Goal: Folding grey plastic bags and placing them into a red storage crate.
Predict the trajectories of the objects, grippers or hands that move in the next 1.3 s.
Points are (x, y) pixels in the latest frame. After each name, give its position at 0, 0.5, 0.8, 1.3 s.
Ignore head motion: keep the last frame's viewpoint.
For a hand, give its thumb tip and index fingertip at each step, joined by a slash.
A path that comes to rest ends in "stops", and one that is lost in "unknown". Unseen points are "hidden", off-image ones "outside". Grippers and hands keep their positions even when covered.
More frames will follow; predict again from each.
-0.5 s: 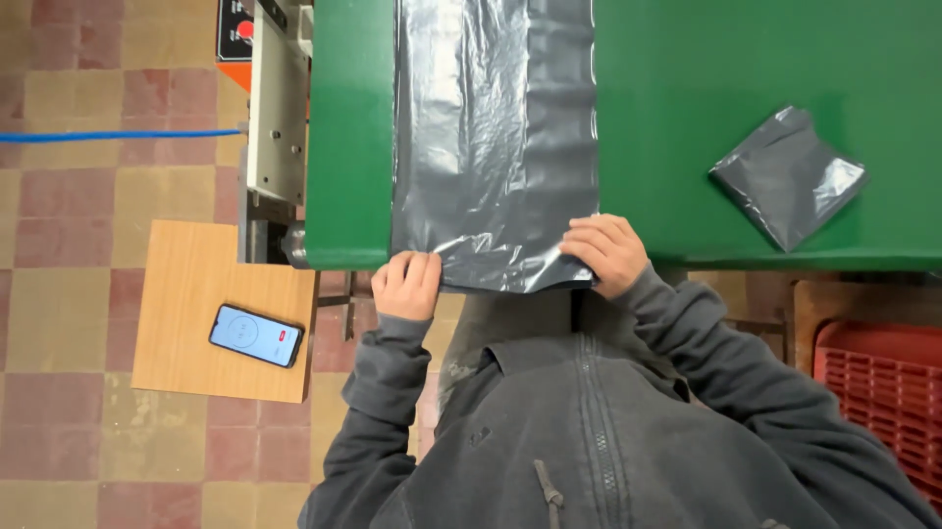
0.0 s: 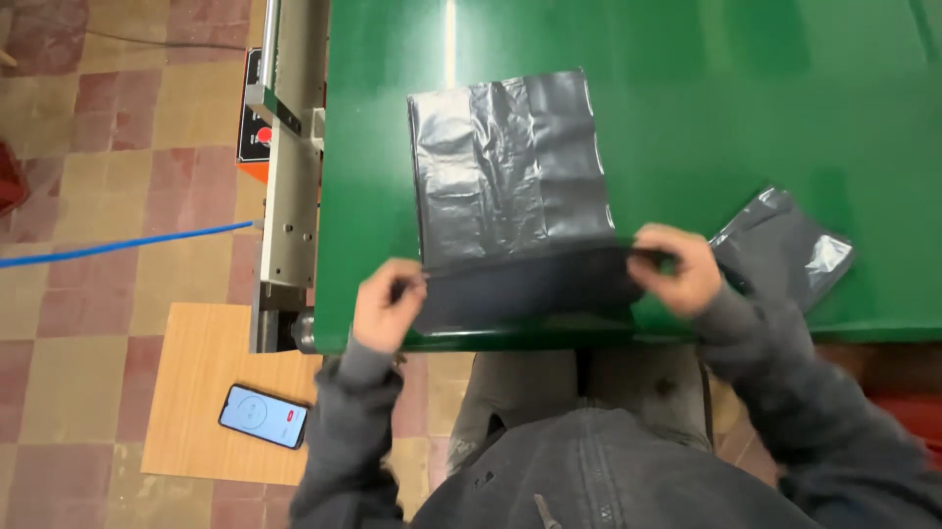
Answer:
large grey plastic bag: (515, 213) (517, 186) (517, 195) (507, 196)
left hand: (424, 286)/(427, 276) (433, 145)/(424, 142) (442, 149)/(420, 137) (390, 155)/(440, 164)
right hand: (618, 266)/(627, 254) (552, 117)/(553, 83) (549, 128)/(554, 106) (582, 182)/(572, 173)

